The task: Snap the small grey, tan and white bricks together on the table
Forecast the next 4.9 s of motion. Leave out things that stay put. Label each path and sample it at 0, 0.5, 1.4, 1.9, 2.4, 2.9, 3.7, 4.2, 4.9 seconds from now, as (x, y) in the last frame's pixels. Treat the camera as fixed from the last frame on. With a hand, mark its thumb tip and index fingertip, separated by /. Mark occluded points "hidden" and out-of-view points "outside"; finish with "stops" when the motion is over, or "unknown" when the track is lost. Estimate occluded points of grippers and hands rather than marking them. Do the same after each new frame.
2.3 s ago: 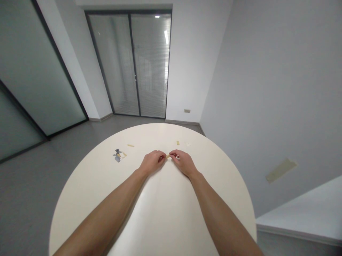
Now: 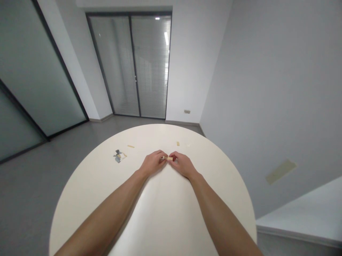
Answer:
flat tan brick piece: (168, 159) (168, 159) (168, 158) (174, 155) (178, 153) (179, 152) (182, 146) stops
right hand: (169, 160)/(170, 158) (169, 160)/(169, 158) (171, 159)/(172, 158) (178, 156)/(177, 155) (179, 155)/(181, 154) (177, 157)/(178, 155) (176, 156)/(181, 147) (175, 156)/(180, 143) (175, 155)/(183, 139)

